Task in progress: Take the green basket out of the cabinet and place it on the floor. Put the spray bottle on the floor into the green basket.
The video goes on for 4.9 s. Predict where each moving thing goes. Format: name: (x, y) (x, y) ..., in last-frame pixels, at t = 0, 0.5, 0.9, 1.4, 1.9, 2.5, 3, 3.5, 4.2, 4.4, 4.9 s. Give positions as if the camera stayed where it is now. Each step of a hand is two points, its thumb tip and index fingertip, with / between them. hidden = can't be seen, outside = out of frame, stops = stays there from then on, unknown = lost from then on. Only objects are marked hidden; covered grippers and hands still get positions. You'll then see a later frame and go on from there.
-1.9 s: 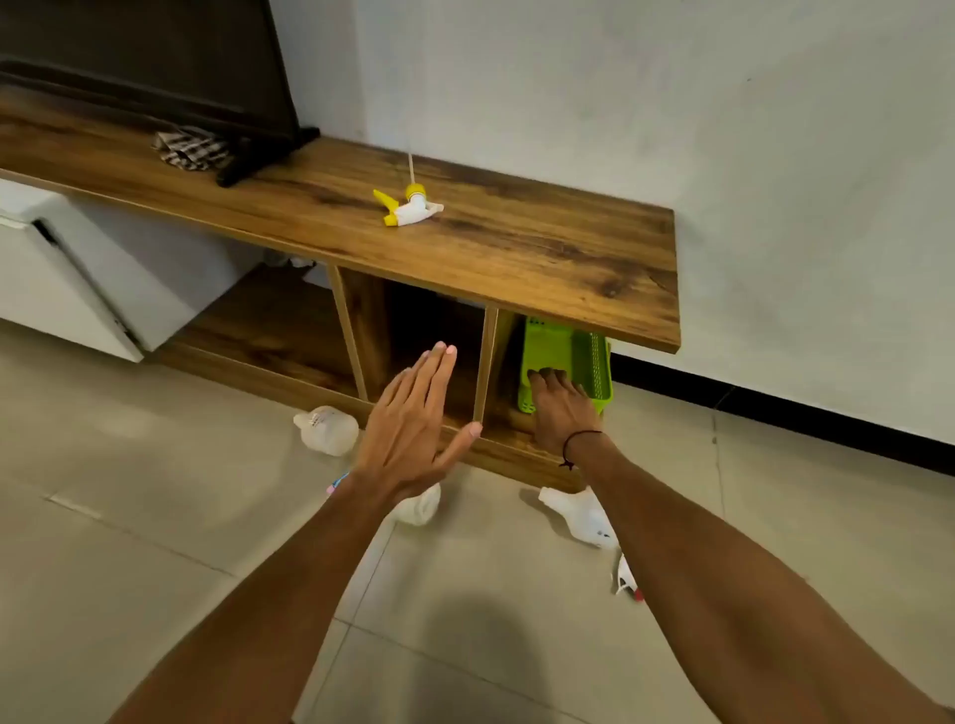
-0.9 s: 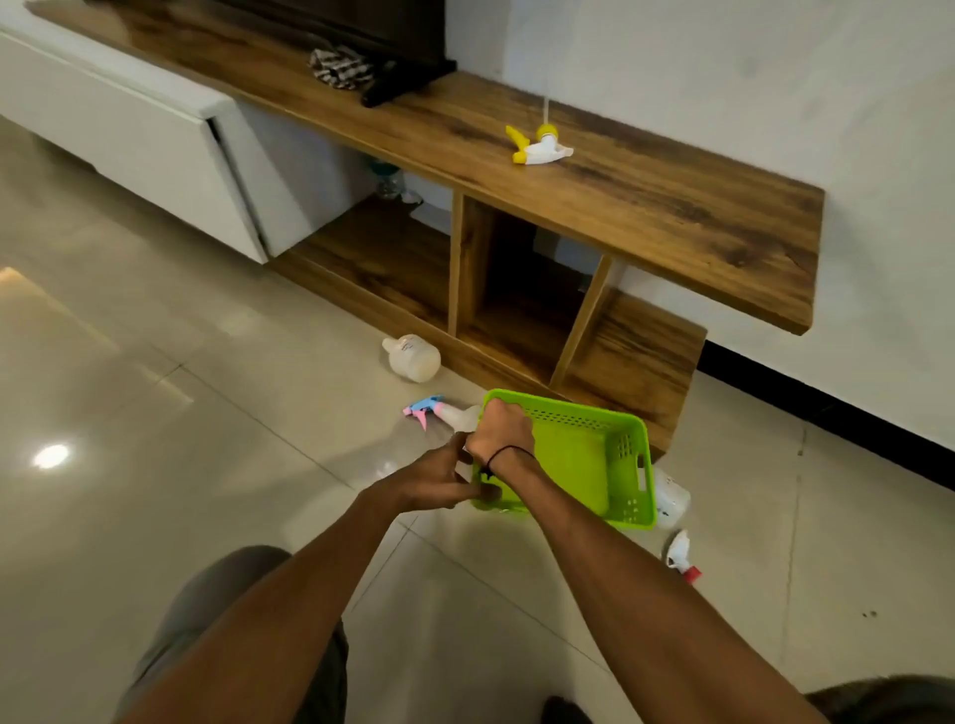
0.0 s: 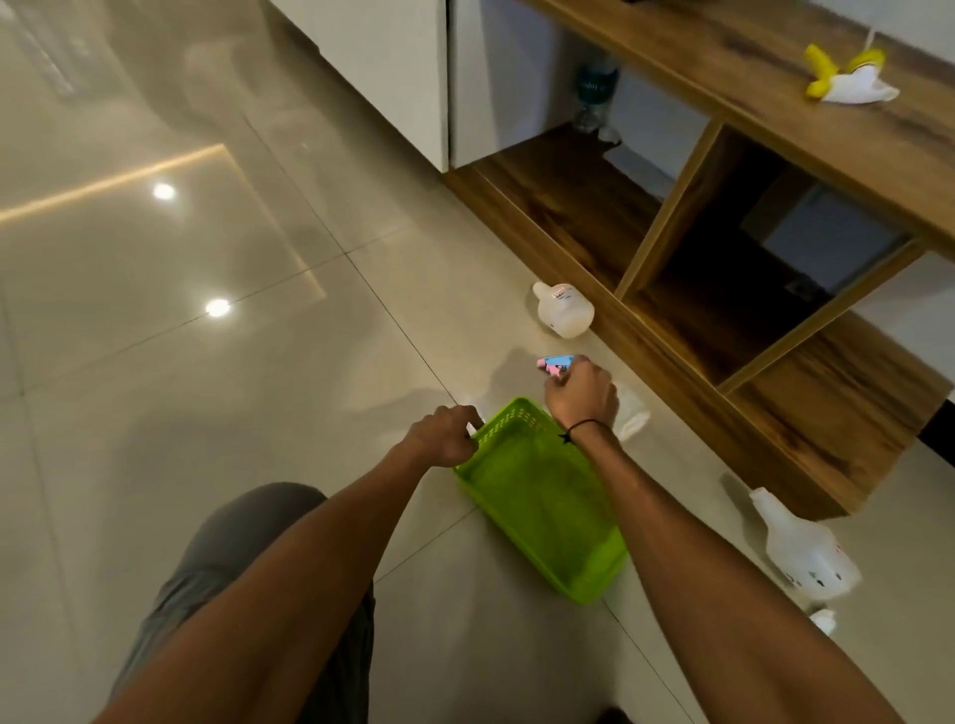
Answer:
spray bottle with blue and pink trigger: (615, 406) (599, 391) (576, 361) (595, 383) (595, 396) (583, 414) (576, 401) (574, 411) (560, 440) (539, 430) (538, 442)
left hand: (469, 443)/(480, 429) (481, 407)/(488, 399) (497, 327)/(502, 355) (530, 343)/(519, 390) (535, 355)/(523, 397) (527, 355)/(509, 394) (516, 355)/(503, 398) (518, 348)/(502, 388) (575, 389)/(542, 387) (569, 405)/(551, 391) (522, 425)/(508, 404)
right hand: (550, 378)/(563, 375) (595, 423)/(619, 375) (596, 407)/(583, 332) (610, 417)/(628, 349) (607, 418)/(623, 368) (628, 373)/(622, 370) (573, 436)/(612, 364) (579, 418)/(590, 403) (553, 492)/(572, 423) (531, 455)/(556, 417) (549, 456)/(564, 427)

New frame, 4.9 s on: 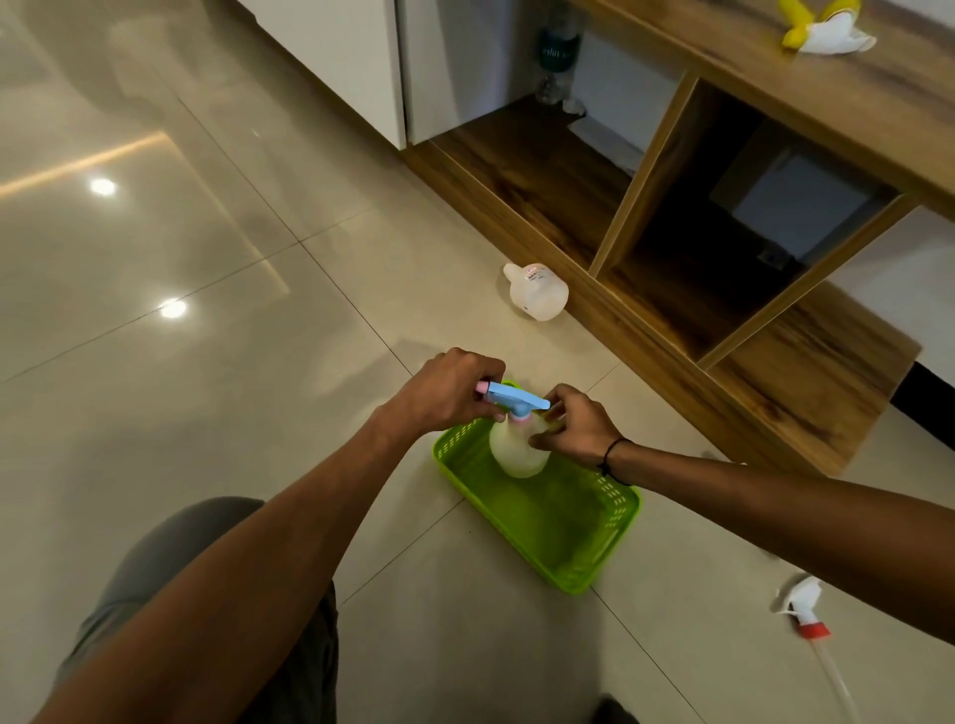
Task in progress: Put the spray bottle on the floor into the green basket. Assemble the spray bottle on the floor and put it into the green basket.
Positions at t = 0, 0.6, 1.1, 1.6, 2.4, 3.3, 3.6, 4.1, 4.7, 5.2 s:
translucent white bottle body: (537, 291) (537, 291) (537, 291) (528, 287) (532, 290) (709, 371) (752, 410) (789, 485) (784, 526) (761, 535)
white spray head with red collar: (804, 608) (804, 608) (804, 608) (804, 608) (804, 608) (804, 608) (804, 608) (804, 608) (809, 606) (839, 585)
left hand: (500, 416)/(484, 394) (523, 408)/(505, 386) (522, 317)/(500, 355) (497, 304)/(471, 332) (485, 317)/(468, 333) (703, 336)/(660, 320) (767, 420)/(740, 418) (825, 500)/(778, 467) (804, 555)/(772, 503) (770, 571)/(754, 501)
right hand: (530, 446)/(544, 415) (538, 426)/(537, 398) (562, 354)/(555, 329) (531, 326)/(525, 277) (529, 326)/(520, 294) (683, 423)/(667, 403) (726, 473)/(710, 440) (838, 574)/(823, 516) (812, 621)/(819, 610) (826, 596)/(840, 604)

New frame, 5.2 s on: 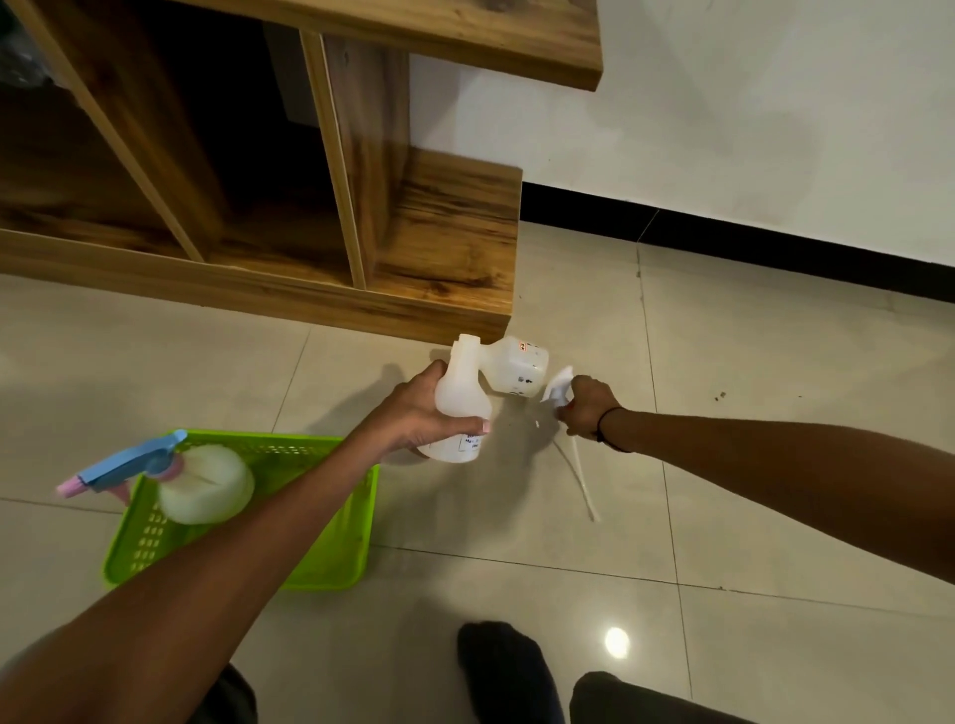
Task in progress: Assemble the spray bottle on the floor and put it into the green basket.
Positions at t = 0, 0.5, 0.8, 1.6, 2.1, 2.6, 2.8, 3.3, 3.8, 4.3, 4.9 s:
translucent white bottle body: (460, 406) (477, 431) (471, 439) (465, 442) (467, 434) (479, 408) (475, 416) (462, 388) (436, 351) (411, 337) (397, 370)
white spray head with red collar: (560, 388) (590, 297) (606, 251) (585, 230) (595, 216) (513, 316) (505, 324) (490, 300) (504, 264) (486, 241) (459, 275)
left hand: (489, 426)/(461, 375) (503, 464)/(479, 409) (496, 472)/(473, 415) (491, 473)/(466, 423) (495, 465)/(469, 416) (511, 439)/(485, 380) (500, 446)/(484, 386) (494, 417)/(453, 361) (378, 318)/(428, 374) (357, 309)/(409, 333) (405, 413)/(400, 351)
right hand: (556, 404)/(571, 400) (566, 312)/(575, 326) (579, 264)/(576, 279) (560, 247)/(559, 260) (570, 236)/(570, 253) (500, 344)/(506, 341) (497, 355)/(497, 344) (458, 334)/(474, 320) (476, 291)/(483, 285) (460, 283)/(468, 277) (436, 317)/(442, 311)

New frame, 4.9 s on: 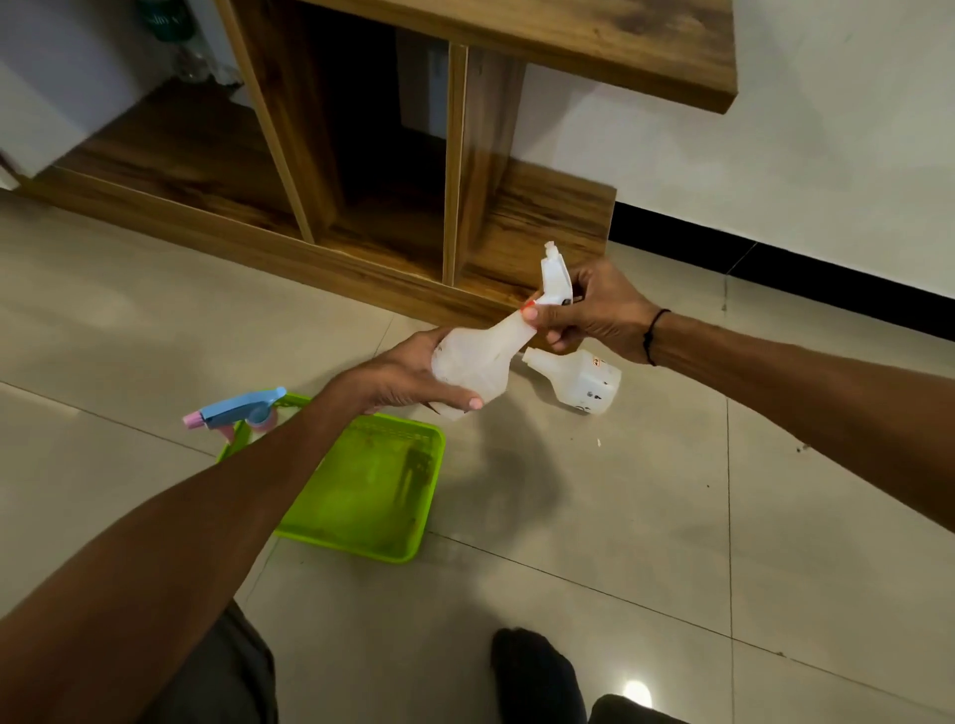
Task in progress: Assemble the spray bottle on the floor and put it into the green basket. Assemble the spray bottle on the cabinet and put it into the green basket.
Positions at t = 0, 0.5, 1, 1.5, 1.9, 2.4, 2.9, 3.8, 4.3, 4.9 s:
translucent white bottle body: (475, 364) (444, 383) (360, 422) (359, 444) (354, 440) stops
white spray head with red collar: (554, 281) (494, 301) (353, 345) (325, 412) stops
translucent white bottle body: (579, 379) (579, 379) (579, 379) (579, 379) (579, 379) (579, 379) (552, 363) (512, 378) (433, 268) outside
left hand: (481, 405)/(481, 347) (463, 431)/(428, 357) (391, 452)/(335, 425) (382, 467)/(312, 436) (370, 459)/(333, 476) (435, 441)/(419, 463) (510, 416)/(495, 428) (518, 377)/(480, 381) (472, 301)/(415, 288) outside
right hand: (526, 317)/(530, 313) (470, 338)/(479, 330) (344, 386)/(360, 369) (330, 437)/(347, 410) (332, 447)/(329, 396) (381, 428)/(393, 367) (542, 376)/(549, 355) (490, 411)/(518, 364) (420, 332)/(444, 253) outside

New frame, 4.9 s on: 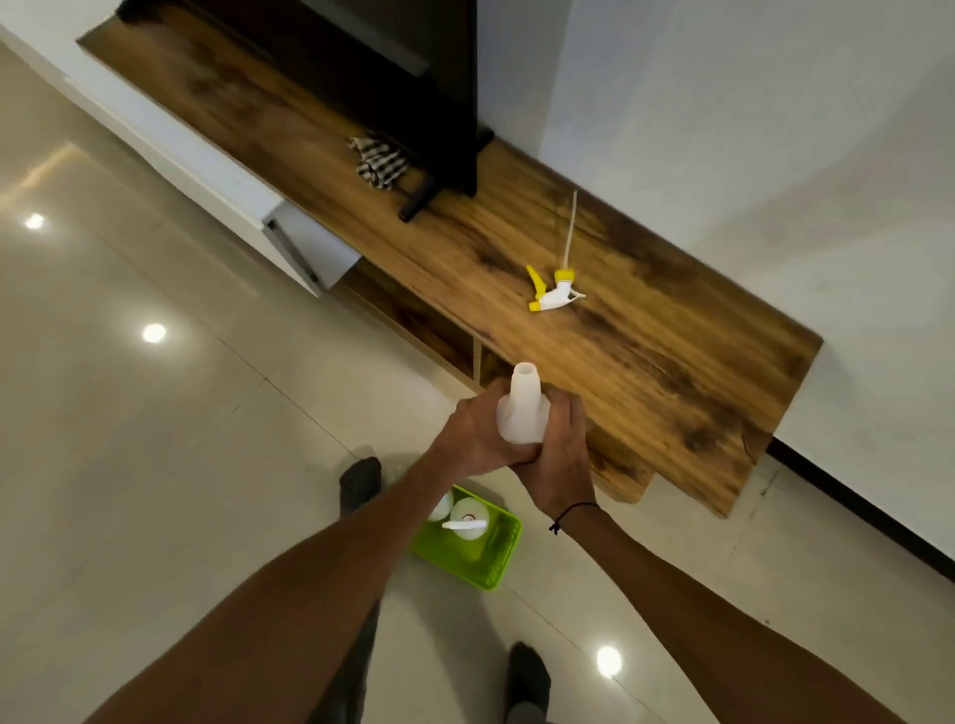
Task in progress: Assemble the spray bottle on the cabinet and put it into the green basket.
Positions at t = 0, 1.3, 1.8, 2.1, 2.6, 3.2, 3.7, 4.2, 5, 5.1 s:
translucent white bottle body: (522, 409) (511, 256) (529, 250) (535, 250) (538, 255) (541, 258) (558, 272) (562, 279) (570, 292) (574, 299)
yellow and white spray head: (555, 293) (555, 300) (652, 250) (648, 238) (565, 239) (561, 260) (591, 234) (628, 255) (656, 293) (658, 281)
left hand: (544, 449)/(515, 387) (517, 302)/(515, 243) (529, 298)/(529, 232) (533, 296)/(534, 234) (542, 296)/(546, 236) (534, 304)/(549, 239) (550, 314)/(559, 251) (558, 330)/(558, 270) (574, 333)/(551, 282) (562, 346)/(562, 280)
right hand: (496, 451)/(537, 393) (527, 312)/(569, 273) (677, 233)/(655, 223) (671, 211)/(644, 220) (531, 229)/(563, 250) (571, 249)/(563, 241) (567, 250)/(602, 255) (594, 257)/(607, 281) (622, 274)/(627, 305) (626, 250)/(613, 311)

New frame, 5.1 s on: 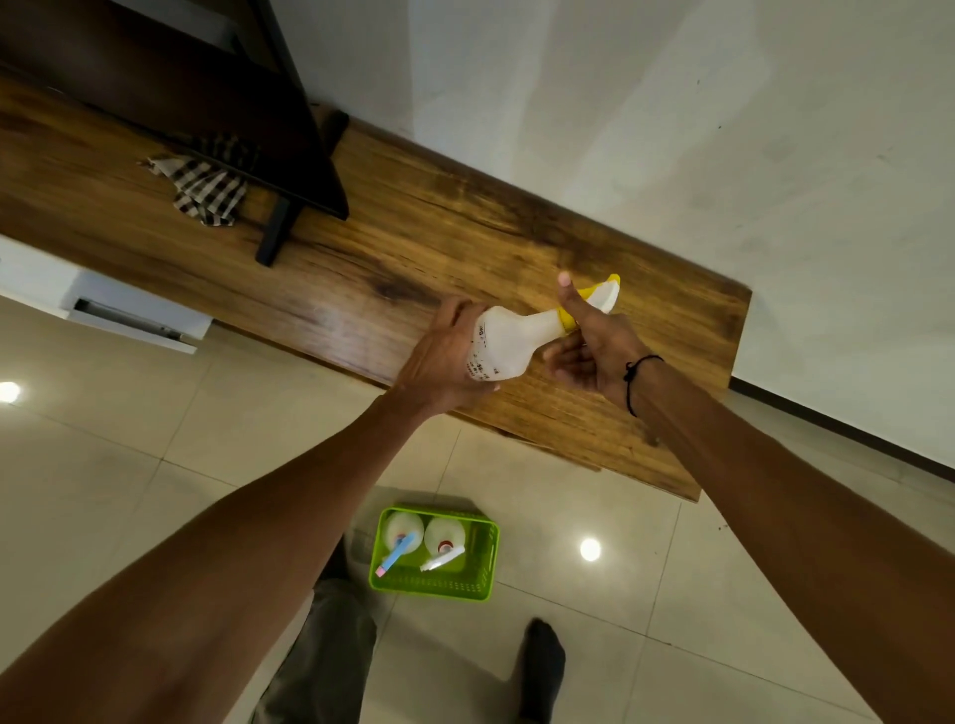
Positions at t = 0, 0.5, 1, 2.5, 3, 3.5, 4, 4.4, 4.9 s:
translucent white bottle body: (506, 342) (477, 337) (473, 326) (519, 371) (511, 491) (520, 581) (483, 595) (468, 584) (463, 581)
yellow and white spray head: (594, 299) (554, 315) (551, 305) (602, 383) (568, 494) (554, 588) (505, 611) (480, 600) (472, 598)
left hand: (503, 387)/(483, 307) (475, 386)/(459, 304) (480, 376)/(449, 295) (517, 417)/(499, 337) (530, 523)/(472, 452) (524, 615)/(513, 574) (478, 611)/(478, 592) (445, 588)/(458, 580) (422, 588)/(443, 582)
right hand: (554, 277)/(550, 338) (546, 312)/(555, 287) (534, 334)/(541, 267) (607, 316)/(597, 340) (542, 463)/(556, 468) (539, 560)/(550, 556) (494, 588)/(504, 583) (470, 586)/(481, 577) (473, 554)/(493, 559)

